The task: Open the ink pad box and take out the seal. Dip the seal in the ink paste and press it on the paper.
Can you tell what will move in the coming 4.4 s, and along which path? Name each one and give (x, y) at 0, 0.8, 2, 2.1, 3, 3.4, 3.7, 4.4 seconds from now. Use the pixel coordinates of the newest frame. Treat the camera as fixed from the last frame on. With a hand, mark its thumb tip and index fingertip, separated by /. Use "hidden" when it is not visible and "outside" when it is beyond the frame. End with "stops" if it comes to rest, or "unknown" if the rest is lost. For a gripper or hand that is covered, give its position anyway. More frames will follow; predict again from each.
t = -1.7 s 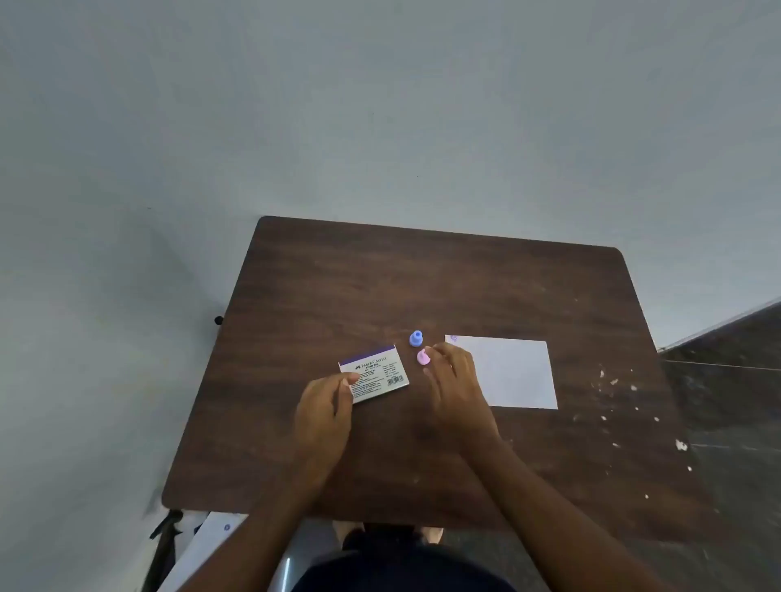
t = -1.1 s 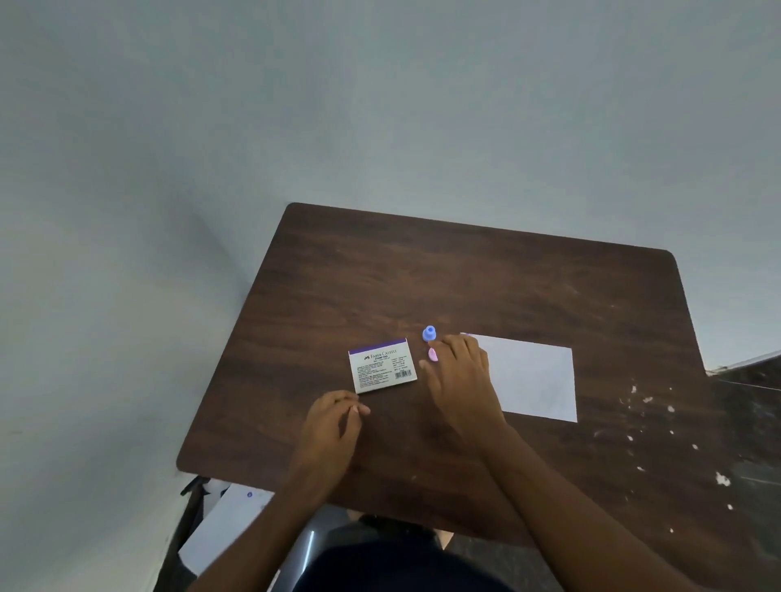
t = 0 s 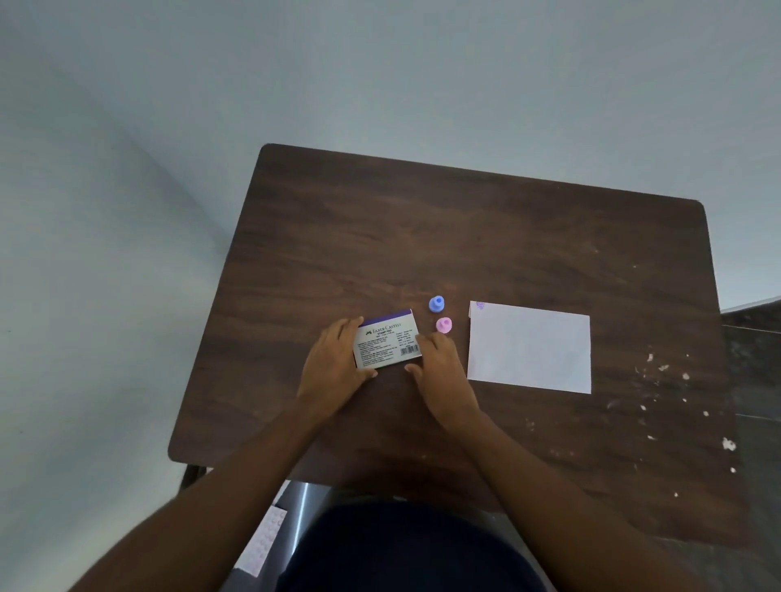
purple ink pad box with hinged lid: (387, 341) (376, 328) (377, 316) stops
pink seal stamp: (444, 325) (444, 325) (444, 325) (444, 325) (449, 317) (470, 315) (483, 319) (498, 315)
blue round seal cap: hidden hidden hidden hidden (442, 317) (462, 312) (473, 316) (424, 315)
left hand: (376, 375)/(358, 319) (352, 297)/(355, 289) (384, 304)/(385, 300) (389, 306)/(388, 301) (419, 310)/(420, 306) (468, 315)/(461, 295) (479, 320)/(474, 298) (435, 324)/(438, 301)
right hand: (407, 365)/(418, 334) (406, 286)/(408, 289) (450, 301)/(458, 315) (443, 312)/(453, 329) (449, 309)/(451, 320) (470, 318)/(462, 320) (480, 320)/(470, 320) (501, 311)/(484, 318)

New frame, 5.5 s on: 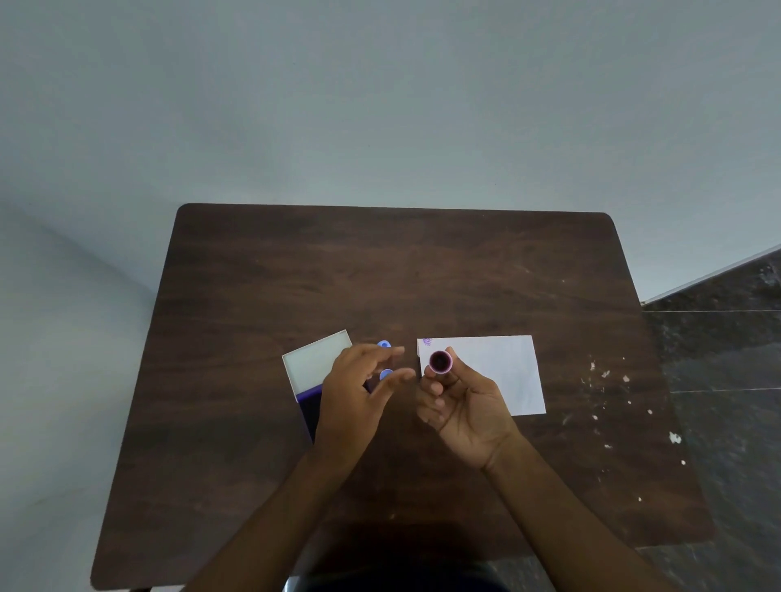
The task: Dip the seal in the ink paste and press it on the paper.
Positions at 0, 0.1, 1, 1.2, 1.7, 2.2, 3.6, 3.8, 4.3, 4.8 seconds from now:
pink seal stamp: (441, 361) (430, 365) (387, 379) (376, 379) (343, 401) (341, 402) (341, 405) (356, 390) (405, 378) (446, 378)
left hand: (409, 369)/(395, 348) (419, 378)/(397, 341) (394, 393)/(373, 368) (348, 414)/(323, 377) (344, 436)/(309, 386) (343, 432)/(315, 387) (343, 428)/(315, 385) (349, 429)/(316, 380) (355, 381)/(360, 372) (397, 390)/(405, 380)
right hand: (442, 356)/(422, 373) (435, 358)/(409, 370) (395, 376)/(376, 374) (375, 376)/(372, 376) (337, 393)/(350, 399) (335, 399)/(346, 397) (334, 401)/(346, 392) (354, 384)/(357, 394) (407, 374)/(389, 379) (449, 376)/(440, 377)

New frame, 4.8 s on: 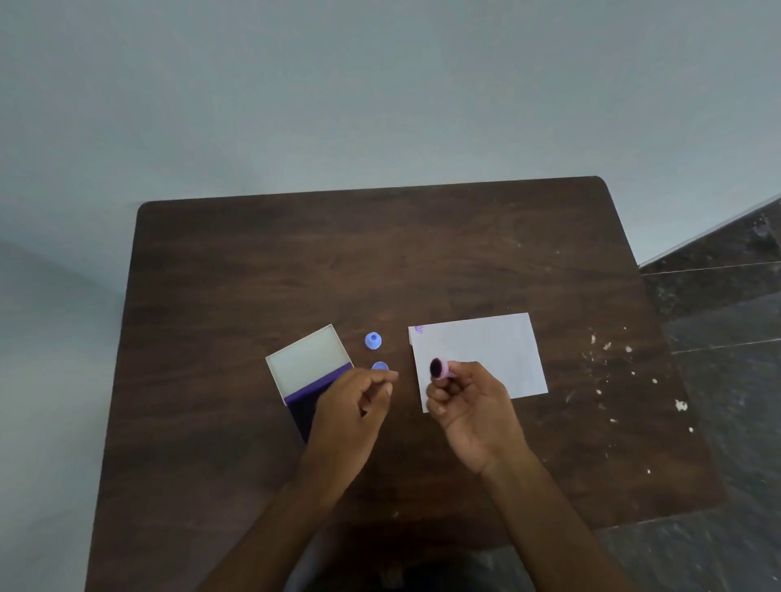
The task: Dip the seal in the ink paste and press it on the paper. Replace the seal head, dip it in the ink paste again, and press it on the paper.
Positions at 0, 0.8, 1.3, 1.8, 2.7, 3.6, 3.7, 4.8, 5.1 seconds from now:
pink seal stamp: (441, 369) (437, 327) (436, 329) (433, 327) (433, 326) (453, 336) (451, 336) (434, 347) (426, 348)
left hand: (389, 386)/(396, 375) (443, 418)/(422, 370) (437, 418)/(418, 369) (437, 420)/(414, 372) (452, 390)/(426, 346) (412, 393)/(403, 372) (400, 393)/(390, 372) (391, 374)/(386, 351) (397, 369)/(392, 349)
right hand: (443, 366)/(433, 368) (429, 336)/(440, 327) (427, 342)/(440, 329) (424, 336)/(435, 324) (427, 333)/(434, 325) (461, 337)/(451, 333) (459, 338)/(446, 333) (437, 351)/(419, 343) (431, 351)/(415, 343)

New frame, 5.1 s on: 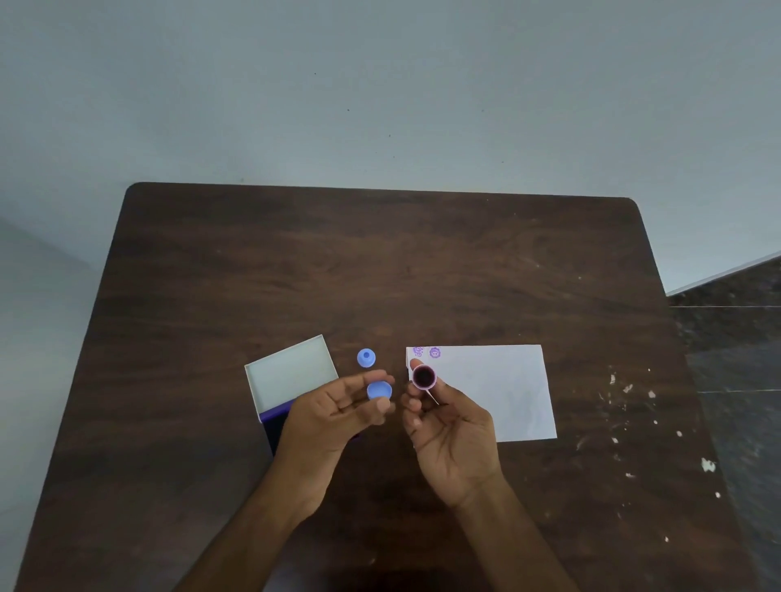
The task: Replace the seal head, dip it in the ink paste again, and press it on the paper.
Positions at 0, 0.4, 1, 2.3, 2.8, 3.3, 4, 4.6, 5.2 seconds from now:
pink seal stamp: (423, 377) (393, 385) (375, 391) (386, 370) stops
blue seal stamp: (366, 358) (366, 358) (366, 358) (366, 358) (366, 358) (364, 351) (388, 349) (395, 350) (408, 345)
blue round seal cap: (379, 391) (367, 377) (368, 383) hidden hidden hidden hidden hidden hidden
pink round seal cap: hidden hidden hidden hidden hidden hidden (377, 351) (371, 350) (343, 346)
left hand: (388, 400)/(384, 374) (366, 379)/(360, 340) (355, 398)/(347, 370) (349, 380)/(342, 356) (330, 374)/(329, 353) (318, 361)/(330, 344) (389, 359)/(375, 334) (379, 356)/(368, 335) (353, 355)/(350, 331)
right hand: (429, 382)/(412, 368) (407, 380)/(389, 370) (377, 387)/(375, 371) (379, 366)/(384, 368) (369, 360)/(384, 351) (354, 346)/(368, 342) (399, 345)/(382, 341) (406, 351)/(391, 342) (420, 347)/(404, 339)

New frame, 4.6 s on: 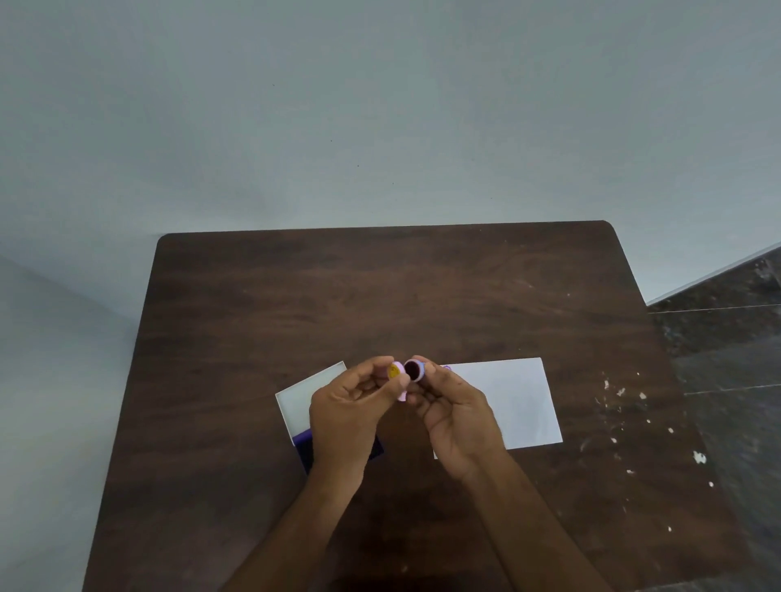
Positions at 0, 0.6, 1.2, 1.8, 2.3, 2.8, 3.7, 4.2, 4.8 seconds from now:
blue seal stamp: (415, 370) (426, 364) (422, 362) (413, 367) (382, 397) (341, 437) (342, 431) (346, 427) (351, 431)
pink round seal cap: (397, 371) (369, 370) stops
left hand: (404, 376)/(392, 358) (379, 376)/(373, 356) (375, 376)/(376, 353) (396, 383)/(389, 355) (391, 408)/(370, 388) (345, 451)/(329, 428) (346, 447)/(330, 419) (351, 439)/(333, 420) (341, 466)/(309, 425)
right hand: (426, 370)/(410, 363) (437, 366)/(422, 359) (431, 365)/(412, 357) (421, 370)/(405, 362) (390, 397)/(373, 388) (348, 435)/(327, 429) (349, 431)/(325, 428) (352, 424)/(331, 420) (343, 432)/(355, 430)

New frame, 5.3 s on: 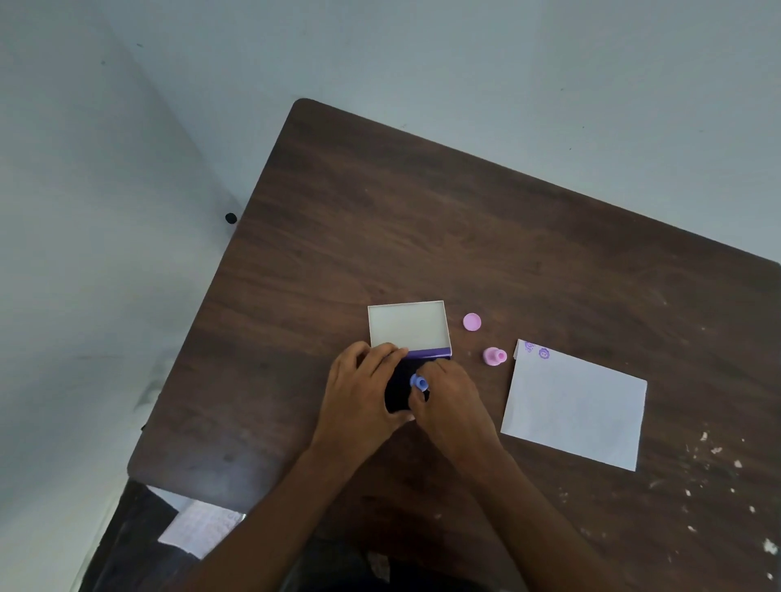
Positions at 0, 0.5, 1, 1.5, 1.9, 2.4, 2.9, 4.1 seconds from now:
blue seal stamp: (419, 383) (418, 383) (427, 379) (592, 394) (649, 413) (615, 375) (566, 362) (560, 362)
left hand: (415, 415)/(397, 355) (417, 407)/(396, 355) (428, 415)/(405, 350) (530, 399)/(524, 350) (576, 414)/(595, 387) (565, 411)/(559, 380) (550, 384)/(542, 345) (541, 377)/(537, 346)
right hand: (407, 397)/(420, 368) (407, 391)/(422, 364) (419, 378)/(428, 369) (586, 392)/(575, 383) (644, 415)/(631, 403) (617, 374)/(616, 373) (562, 364)/(570, 361) (547, 363)/(560, 361)

